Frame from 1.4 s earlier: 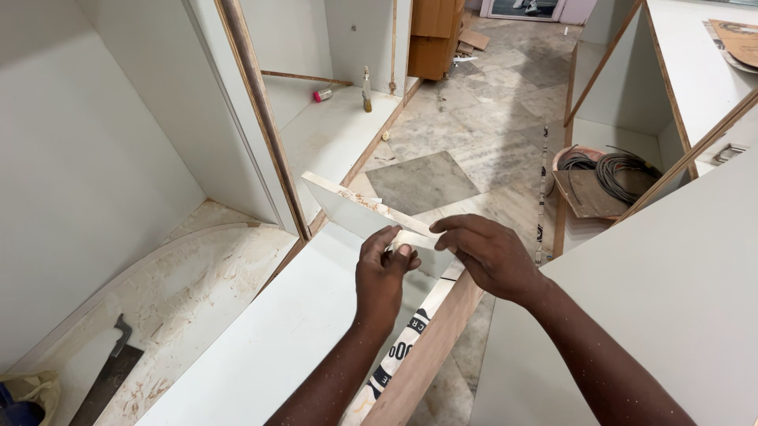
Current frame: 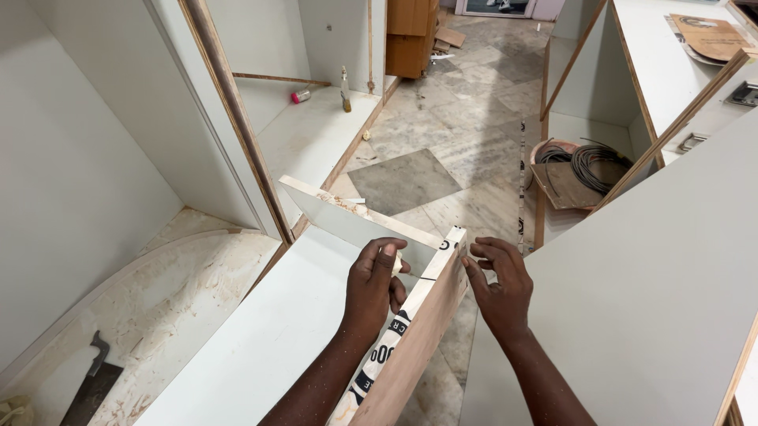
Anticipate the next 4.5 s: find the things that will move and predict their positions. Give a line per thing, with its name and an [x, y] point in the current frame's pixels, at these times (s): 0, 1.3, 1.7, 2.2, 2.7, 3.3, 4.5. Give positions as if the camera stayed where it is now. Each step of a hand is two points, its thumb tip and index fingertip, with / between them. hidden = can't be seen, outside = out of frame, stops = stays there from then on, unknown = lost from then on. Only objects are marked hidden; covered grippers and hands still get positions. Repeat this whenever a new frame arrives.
crumpled ball of masking tape: [397, 263] [407, 276] [410, 277] [411, 274] [410, 259] [404, 258] [399, 248]
strip of masking tape: hidden [466, 233] [451, 228] [433, 229] [416, 222] [414, 241] hidden
left hand: [390, 246]/[405, 249] [434, 278]/[423, 268] [435, 278]/[425, 271] [436, 285]/[425, 264] [421, 269]/[386, 219] [419, 270]/[405, 237] [399, 253]/[404, 236]
right hand: [465, 259]/[474, 248] [464, 248]/[458, 229] [447, 222]/[448, 220] [424, 220]/[429, 221] [423, 206]/[427, 204] [414, 256]/[414, 240] [417, 251]/[410, 240]

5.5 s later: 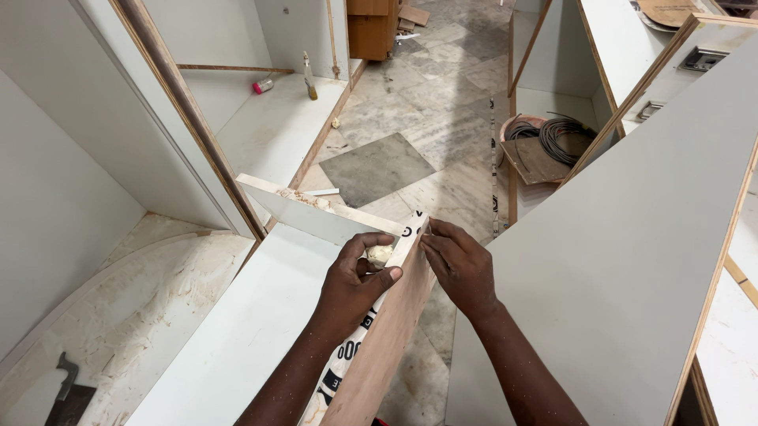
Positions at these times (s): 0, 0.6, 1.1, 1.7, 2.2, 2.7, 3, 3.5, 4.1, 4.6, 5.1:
crumpled ball of masking tape: [379, 253] [378, 255] [378, 256] [378, 257] [380, 260] [380, 255] [377, 247] [357, 242] [351, 248] [364, 252] [373, 262]
strip of masking tape: [426, 232] [426, 232] [438, 222] [440, 214] [406, 219] [387, 183] [380, 214] hidden hidden hidden hidden
left hand: [400, 271]/[389, 241] [401, 271]/[390, 243] [403, 271]/[390, 245] [403, 271]/[390, 246] [403, 274]/[392, 248] [402, 271]/[377, 233] [379, 258]/[344, 213] [365, 244]/[355, 217] [371, 244]/[357, 231] [387, 252]/[383, 237] [397, 267]/[394, 254]
right hand: [422, 244]/[428, 234] [426, 243]/[429, 230] [453, 217]/[451, 218] [441, 214]/[437, 218] [400, 209]/[401, 214] [385, 175]/[393, 177] [384, 206]/[392, 203] [364, 252]/[365, 233] [425, 205]/[422, 191] [429, 259]/[433, 249] [427, 249]/[431, 243]

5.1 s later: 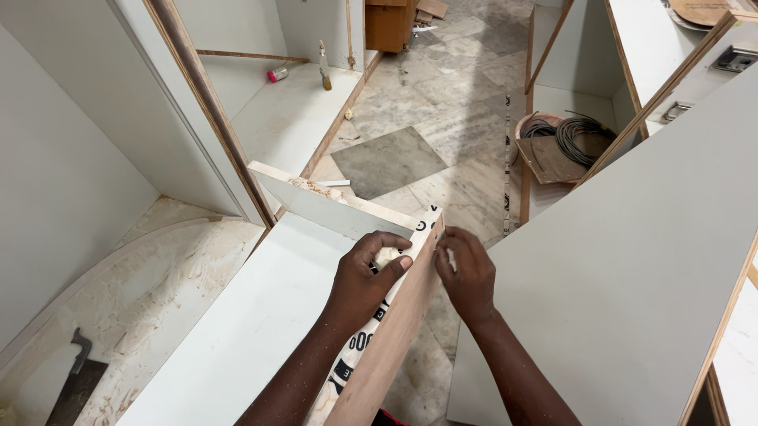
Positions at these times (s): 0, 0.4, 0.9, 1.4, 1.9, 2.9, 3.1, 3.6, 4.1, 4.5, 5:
crumpled ball of masking tape: [386, 256] [385, 257] [387, 256] [388, 257] [387, 260] [380, 241] [379, 243] [374, 240] [382, 246] [377, 251] [372, 255]
strip of masking tape: hidden [441, 245] [455, 231] [452, 219] [439, 212] [403, 192] [389, 223] hidden hidden hidden hidden
left hand: [411, 262]/[407, 249] [407, 262]/[406, 249] [409, 263]/[407, 249] [409, 263]/[407, 250] [409, 265]/[407, 252] [398, 250]/[355, 202] [401, 254]/[362, 204] [391, 253]/[379, 221] [375, 235]/[379, 213] [365, 232]/[384, 237] [398, 248]/[394, 246]
right hand: [440, 246]/[445, 240] [438, 251]/[442, 245] [484, 229]/[468, 225] [452, 218]/[447, 223] [435, 219]/[426, 216] [397, 190]/[407, 192] [385, 211]/[394, 211] [390, 272]/[376, 242] [381, 236]/[381, 222] [467, 191]/[470, 186] [444, 264]/[449, 255]

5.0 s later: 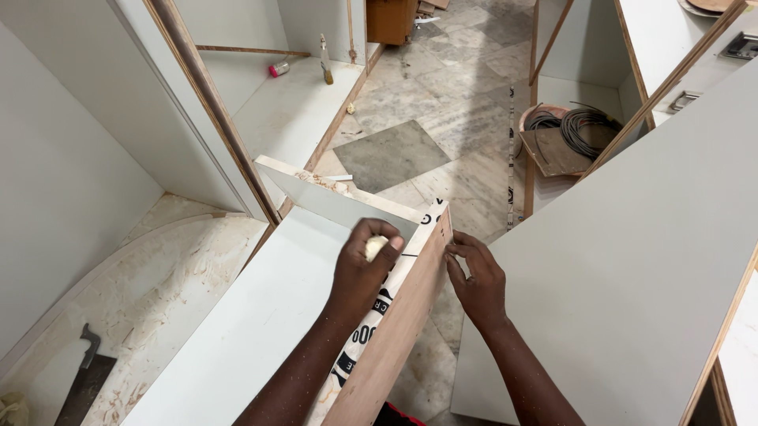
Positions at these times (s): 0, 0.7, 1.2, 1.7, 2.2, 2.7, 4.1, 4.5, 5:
crumpled ball of masking tape: [375, 247] [388, 253] [394, 244] [390, 243] [397, 243] [398, 243] [396, 240] [388, 242] [387, 243]
strip of masking tape: hidden [460, 261] [454, 259] [454, 236] [460, 207] [467, 175] hidden hidden hidden
left hand: [401, 241]/[397, 239] [415, 251]/[409, 250] [402, 250]/[405, 224] [404, 247]/[401, 224] [412, 255]/[402, 218] [422, 261]/[394, 225] [400, 243]/[403, 225] [409, 254]/[396, 226] [406, 250]/[400, 230]
right hand: [447, 257]/[452, 247] [451, 248]/[455, 244] [448, 253]/[452, 251] [477, 238]/[457, 233] [444, 220]/[434, 218] [481, 166]/[481, 178] [455, 215]/[458, 206] [450, 272]/[456, 262] [446, 269]/[450, 265]

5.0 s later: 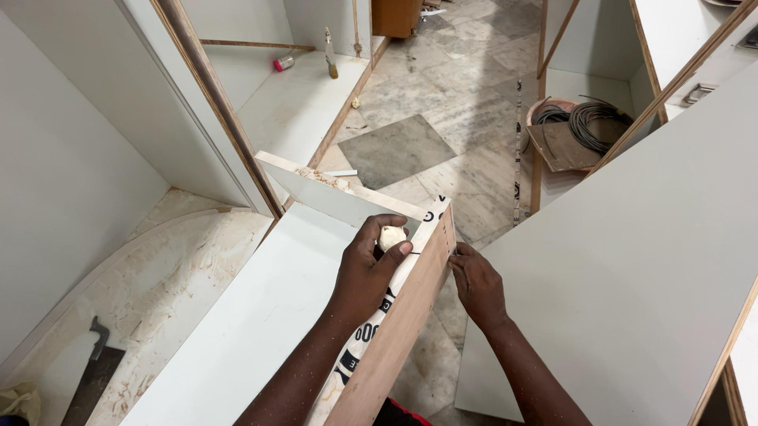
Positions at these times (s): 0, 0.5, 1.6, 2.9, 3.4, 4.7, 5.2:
crumpled ball of masking tape: [392, 238] [391, 237] [397, 240] [407, 238] [399, 229] [400, 234] [406, 238]
strip of masking tape: [452, 254] [464, 263] [467, 243] [421, 231] hidden hidden hidden
left hand: [411, 244]/[405, 225] [410, 245]/[404, 227] [416, 249]/[410, 228] [425, 253]/[402, 214] [418, 243]/[399, 208] [415, 243]/[401, 209] [422, 255]/[410, 216]
right hand: [451, 263]/[456, 260] [456, 256]/[461, 253] [472, 238]/[466, 243] [426, 221]/[432, 217] [411, 266]/[404, 228] [469, 262]/[472, 258] [453, 274]/[456, 273]

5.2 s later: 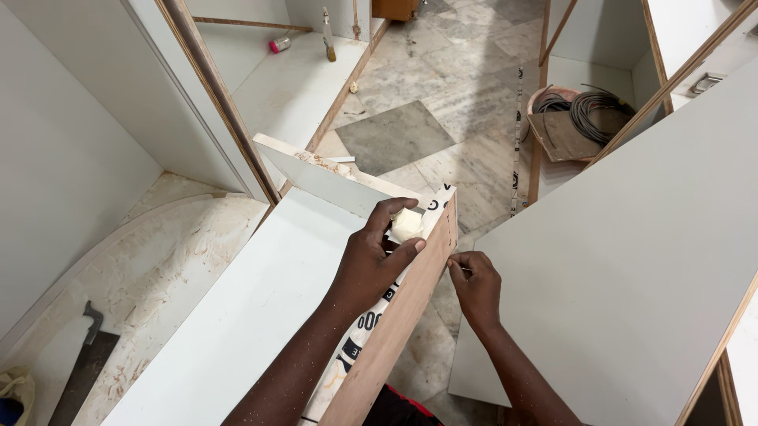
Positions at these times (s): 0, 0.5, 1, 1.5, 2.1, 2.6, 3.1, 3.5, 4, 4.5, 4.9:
strip of masking tape: hidden [456, 259] [460, 269] [457, 259] [468, 248] [466, 243] hidden hidden hidden [465, 244] [498, 182]
right hand: [451, 263]/[454, 262] [456, 259]/[457, 259] [452, 260]/[457, 262] [456, 261]/[456, 260] [478, 243]/[477, 244] [471, 234]/[470, 237] [453, 219]/[446, 220] [442, 210]/[436, 215] [442, 217]/[436, 222] [474, 236]/[469, 242] [529, 160]/[518, 167]

